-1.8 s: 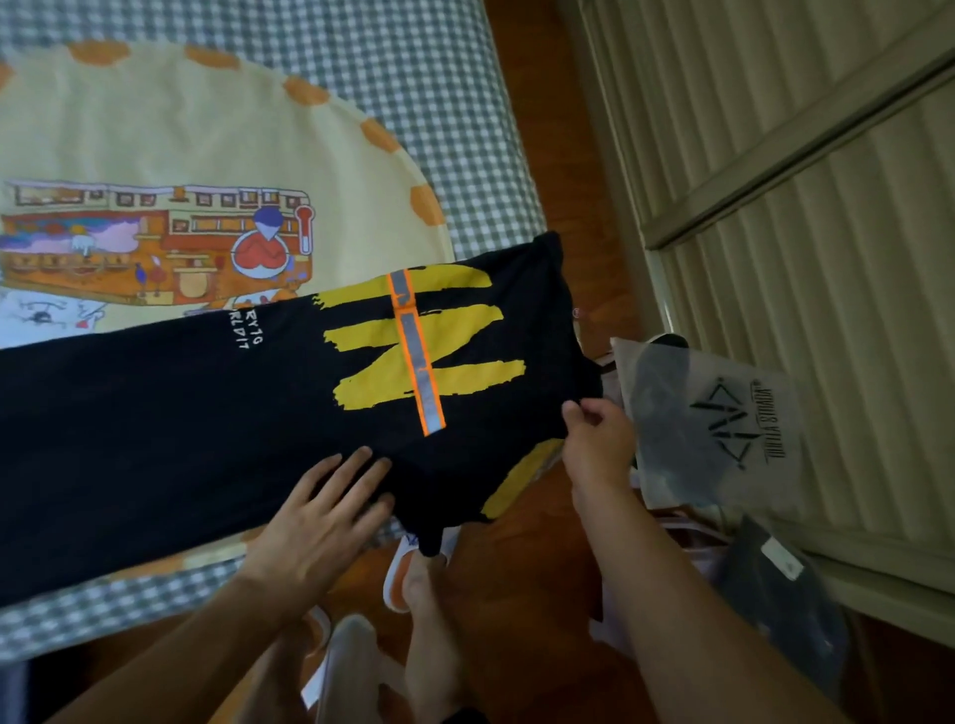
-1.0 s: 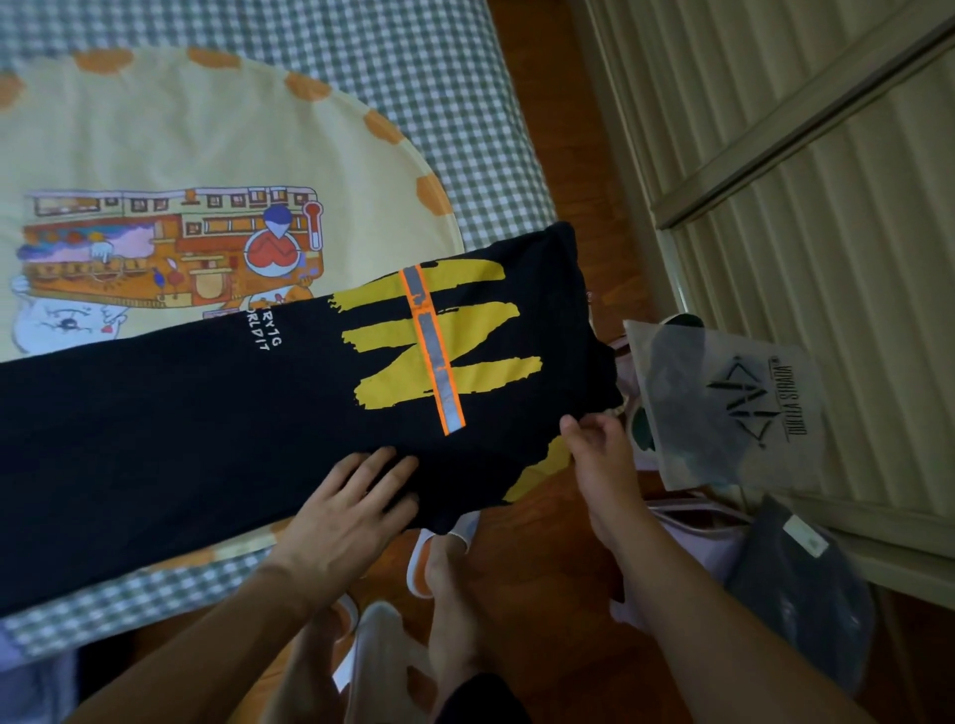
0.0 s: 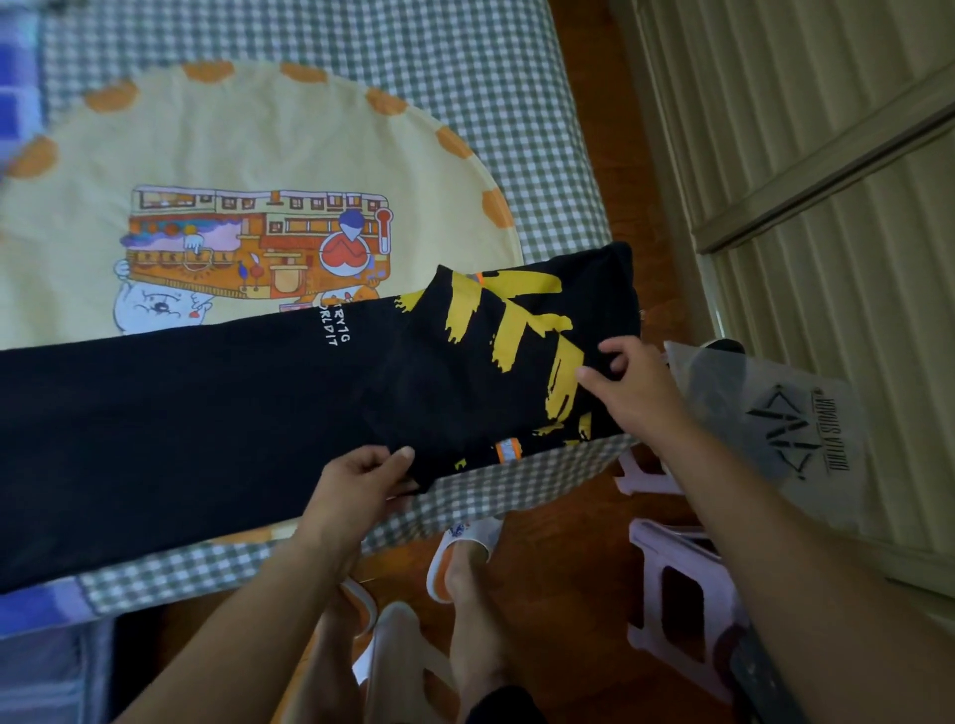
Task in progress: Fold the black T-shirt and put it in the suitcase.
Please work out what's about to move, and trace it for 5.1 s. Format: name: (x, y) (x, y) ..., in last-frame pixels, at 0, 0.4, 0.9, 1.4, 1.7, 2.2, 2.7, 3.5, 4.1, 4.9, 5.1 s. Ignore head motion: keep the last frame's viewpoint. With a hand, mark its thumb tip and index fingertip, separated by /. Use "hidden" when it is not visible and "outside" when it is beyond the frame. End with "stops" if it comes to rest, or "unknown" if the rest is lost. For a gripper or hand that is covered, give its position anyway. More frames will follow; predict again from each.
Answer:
black T-shirt with yellow print: (313, 411) (305, 410) (295, 383) (364, 396) (368, 391) (373, 387) (384, 396) (402, 393) (407, 397) (407, 385) (403, 390)
left hand: (409, 450)/(399, 476) (410, 459)/(408, 497) (370, 390)/(348, 393) (518, 452)/(527, 390) (515, 455)/(530, 385) (514, 457)/(529, 385) (525, 452)/(542, 397) (567, 438)/(574, 388) (566, 445)/(584, 386) (558, 449)/(593, 382) (555, 455)/(584, 387)
right hand: (579, 367)/(594, 354) (615, 409)/(622, 397) (575, 329)/(601, 297) (604, 246)/(623, 221) (665, 238)/(651, 234) (639, 268)/(645, 249) (656, 270)/(654, 285) (683, 303)/(682, 310) (694, 370)/(690, 371) (634, 400)/(634, 395) (653, 383)/(658, 412)

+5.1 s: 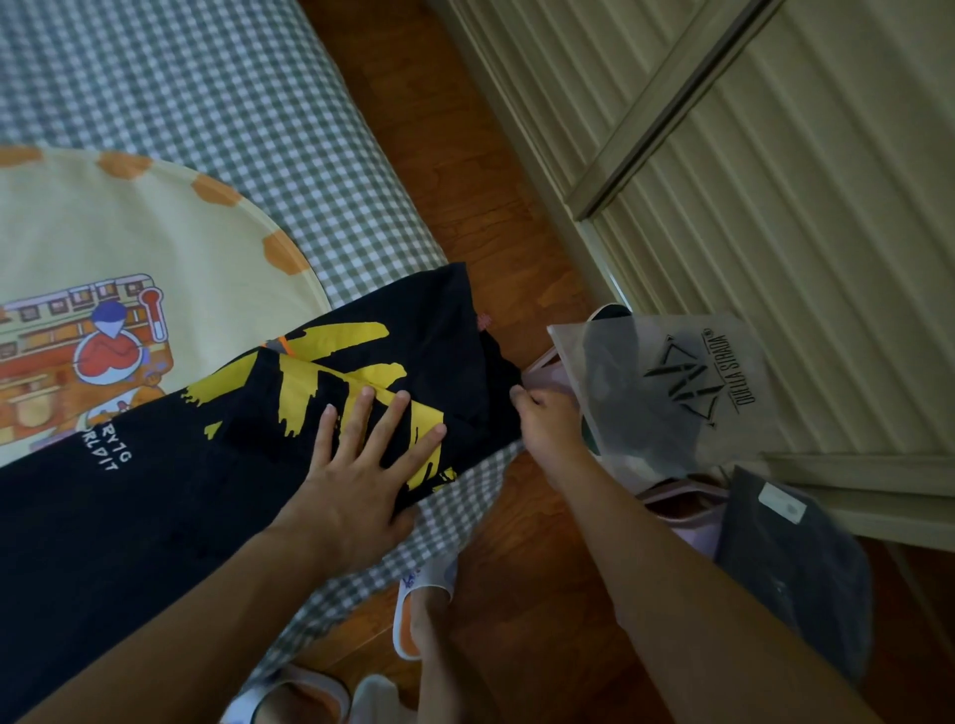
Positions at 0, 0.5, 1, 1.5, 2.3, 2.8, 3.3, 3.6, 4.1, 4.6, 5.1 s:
black T-shirt with yellow print: (209, 500) (184, 509) outside outside outside outside (50, 591) outside (137, 540) (163, 528) outside
left hand: (422, 509)/(435, 422) (453, 472)/(462, 402) outside/(65, 509) (164, 593)/(124, 582) (218, 539)/(198, 495) (161, 508)/(137, 447) outside outside (97, 571)/(3, 507) (119, 539)/(57, 493) outside
right hand: (518, 389)/(527, 421) (457, 358)/(477, 345) (66, 571)/(81, 500) (155, 399)/(157, 381) (92, 415)/(99, 382) (172, 448)/(168, 385) (116, 526)/(121, 453) (99, 529)/(110, 459) (257, 479)/(272, 418) (302, 422)/(334, 382) (29, 538)/(54, 476)

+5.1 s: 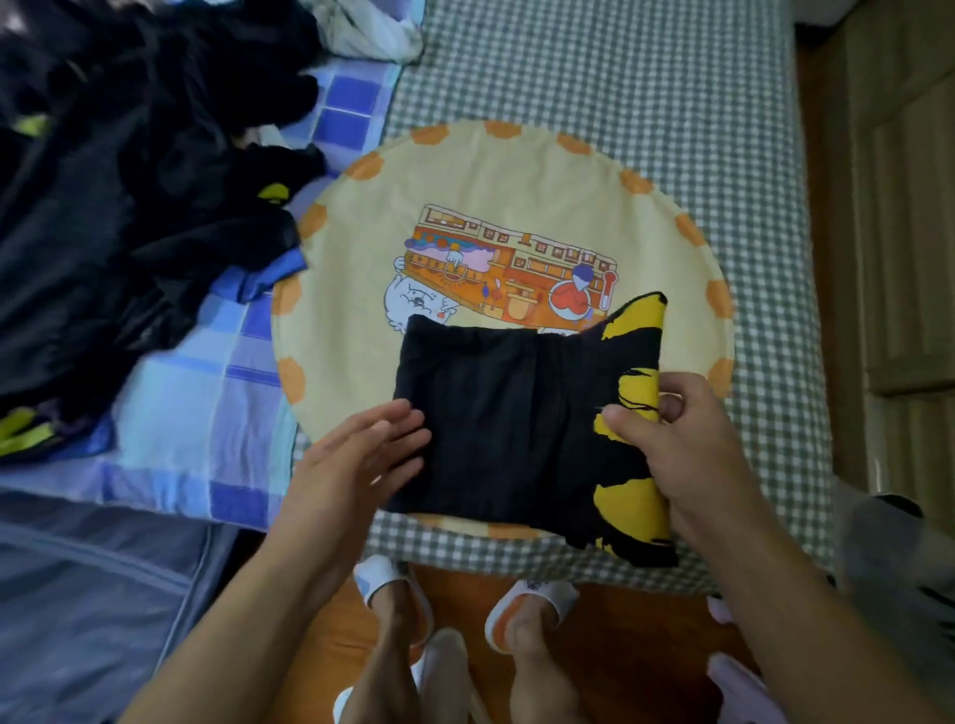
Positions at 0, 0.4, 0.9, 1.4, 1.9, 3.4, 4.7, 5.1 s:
black T-shirt with yellow print: (530, 425) (459, 424) (455, 425) (455, 415) (490, 393) outside outside outside
grey zippered suitcase divider flap: hidden hidden hidden hidden hidden outside (46, 579) (89, 539)
left hand: (392, 424)/(408, 407) (405, 416)/(418, 405) (437, 435)/(412, 381) (398, 434)/(385, 443) (486, 400)/(452, 357) outside outside outside
right hand: (601, 403)/(632, 377) (490, 390)/(499, 355) (471, 389)/(484, 337) (491, 357)/(511, 323) (520, 373)/(527, 325) (45, 685)/(18, 673) outside outside

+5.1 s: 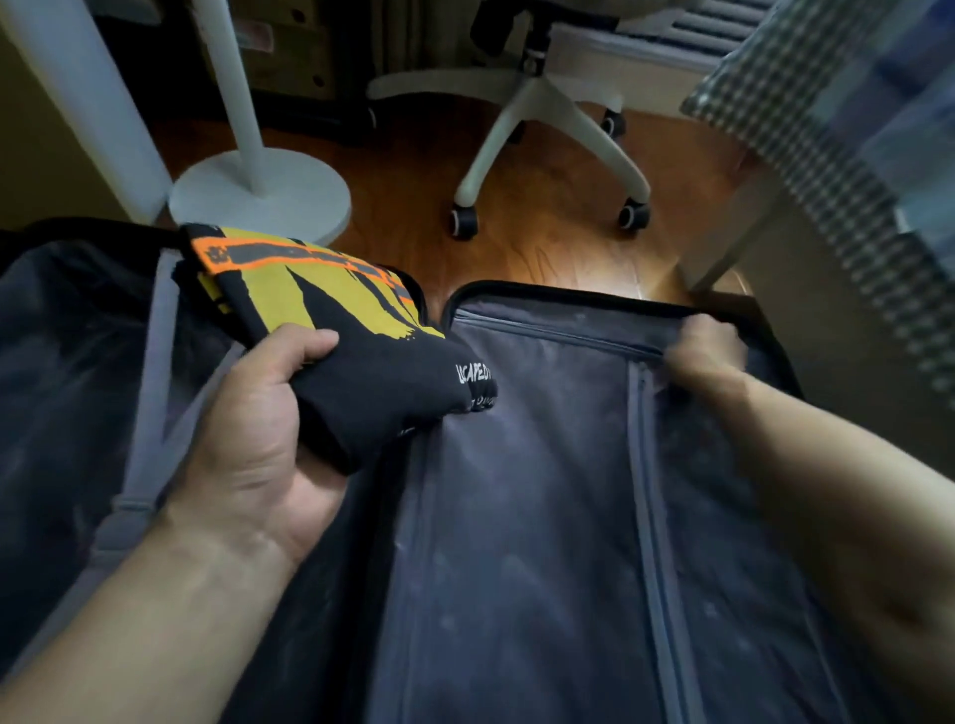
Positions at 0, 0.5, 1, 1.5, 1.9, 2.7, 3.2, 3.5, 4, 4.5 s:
black T-shirt with yellow print: (340, 336) (466, 365) (558, 614) outside outside outside hidden hidden outside outside
grey zippered suitcase divider flap: (597, 522) (551, 573) (596, 663) (606, 666) (597, 700) (556, 581) (181, 628) outside stops
left hand: (348, 332)/(381, 319) (519, 397)/(537, 375) outside unknown
right hand: (684, 356)/(686, 349) (771, 460)/(795, 463) outside outside outside outside outside outside unknown

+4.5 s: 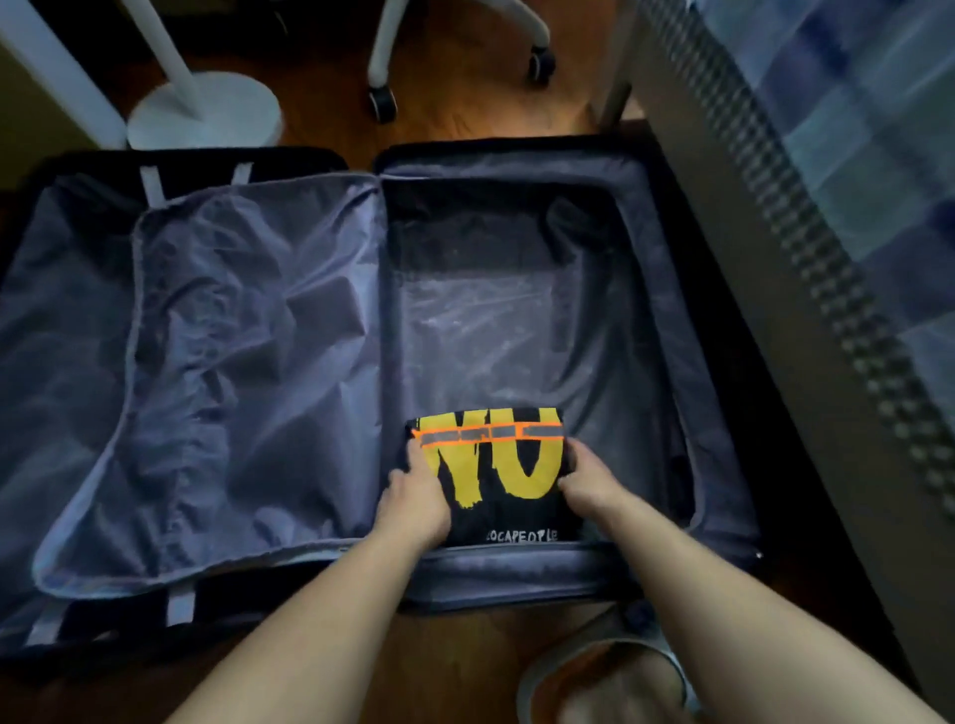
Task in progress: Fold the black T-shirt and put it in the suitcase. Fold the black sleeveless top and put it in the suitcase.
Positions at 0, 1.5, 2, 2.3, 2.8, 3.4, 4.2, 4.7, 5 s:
black T-shirt with yellow print: (489, 475) (480, 453) stops
grey zippered suitcase divider flap: (246, 381) (293, 326) (116, 362) (116, 362) (116, 362) (116, 362) hidden hidden hidden
grey buckled suitcase straps: (152, 187) (152, 187) (197, 322) (177, 327) (200, 305) (38, 257) hidden hidden hidden
left hand: (428, 497)/(405, 437) (163, 401)/(183, 390) (150, 341)/(163, 342) (137, 338)/(144, 343) (114, 438)/(83, 442) (143, 377)/(163, 337) unknown
right hand: (550, 482)/(540, 440) (300, 347)/(311, 322) (140, 310)/(125, 330) (142, 318)/(124, 319) (201, 308)/(191, 310) (378, 387)/(338, 356) unknown

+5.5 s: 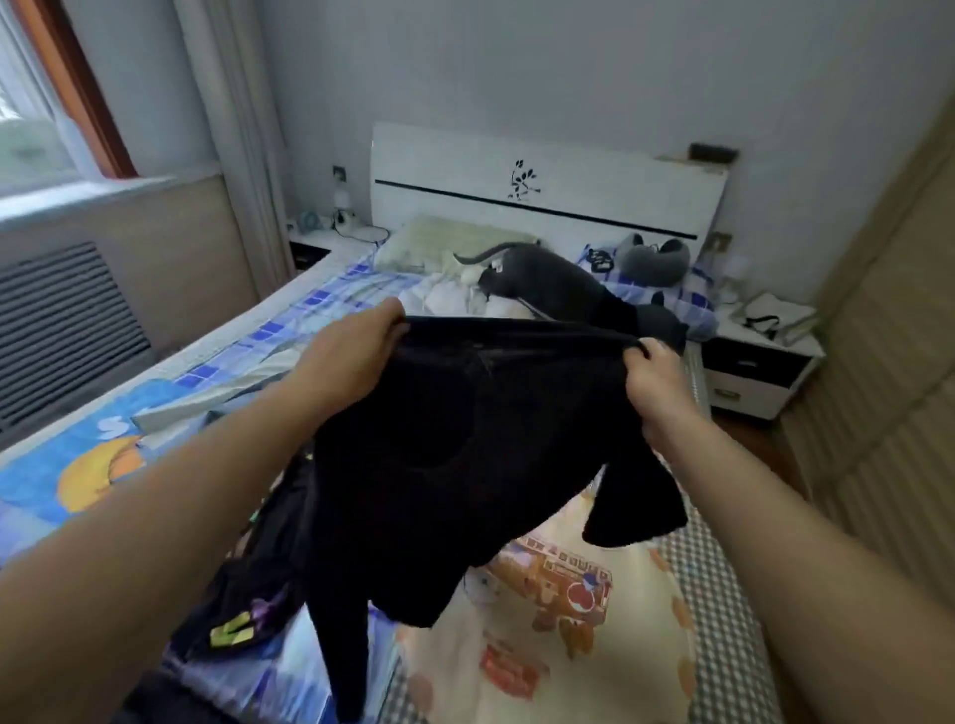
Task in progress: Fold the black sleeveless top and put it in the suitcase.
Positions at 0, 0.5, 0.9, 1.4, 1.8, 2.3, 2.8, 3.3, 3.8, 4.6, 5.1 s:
plain black top: (470, 440) (549, 469) (553, 440) (521, 590) (501, 590) (487, 585) (478, 551) (472, 530) (466, 537) (562, 554) (519, 596)
left hand: (404, 323)/(392, 329) (358, 355)/(358, 357) (423, 210)/(425, 188) outside/(436, 718) (365, 642)/(348, 645) (390, 670)/(380, 674) (408, 609)/(407, 576) (435, 586)/(437, 578) (449, 602)/(457, 603) (339, 573)/(347, 553) (324, 551)/(326, 558)
right hand: (629, 346)/(612, 356) (711, 368)/(698, 383) (727, 376)/(693, 375) (703, 700)/(706, 701) outside (414, 691)/(412, 648) (426, 598)/(408, 602) (458, 574)/(440, 544) (445, 606)/(460, 592) (785, 526)/(766, 500) outside

